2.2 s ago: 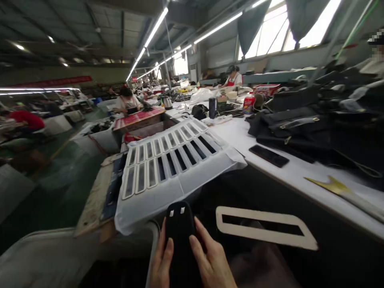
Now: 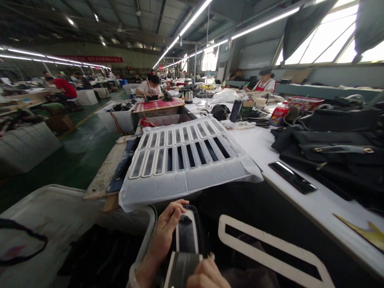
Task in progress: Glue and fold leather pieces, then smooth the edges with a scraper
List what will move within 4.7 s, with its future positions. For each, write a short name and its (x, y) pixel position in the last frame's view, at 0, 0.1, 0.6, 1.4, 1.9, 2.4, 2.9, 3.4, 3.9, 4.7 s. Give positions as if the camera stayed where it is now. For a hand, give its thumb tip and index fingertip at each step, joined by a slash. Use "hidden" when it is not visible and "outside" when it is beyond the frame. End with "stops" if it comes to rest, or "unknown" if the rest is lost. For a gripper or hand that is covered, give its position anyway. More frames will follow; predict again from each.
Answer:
black leather pouch with flap: (187, 248) (188, 250) (189, 250) (190, 247) (187, 247) (189, 245) (190, 243) (188, 240) (193, 236) (192, 247)
left hand: (176, 207)/(184, 216) (179, 209)/(184, 216) (174, 205)/(185, 214) (181, 209)/(182, 210) (182, 206)/(181, 206) (183, 206)/(186, 204) (183, 233)/(183, 214) (184, 239)/(181, 209) (196, 244)/(192, 202) (194, 240)/(191, 207)

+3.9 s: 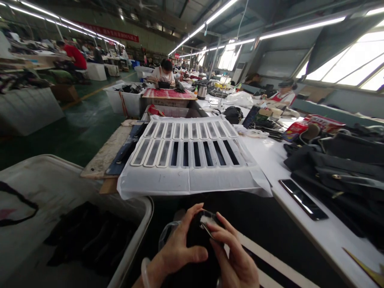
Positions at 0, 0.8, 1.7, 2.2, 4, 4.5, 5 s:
black leather pouch with flap: (201, 248) (197, 258) (191, 248) (188, 248) hidden (151, 253) (168, 255)
left hand: (206, 259)/(201, 207) (199, 250)/(198, 212) (188, 231)/(188, 228) (182, 230)/(179, 227) unknown
right hand: (215, 240)/(212, 238) (211, 224)/(212, 219) (202, 241)/(198, 235) (201, 238)/(196, 238) unknown

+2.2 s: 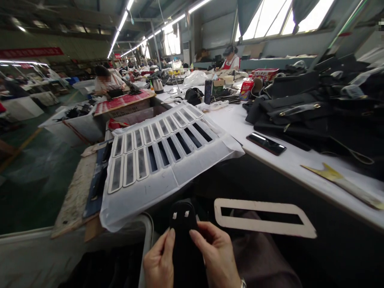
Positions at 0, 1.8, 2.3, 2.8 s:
black leather pouch with flap: (185, 244) hidden (142, 278) (164, 266)

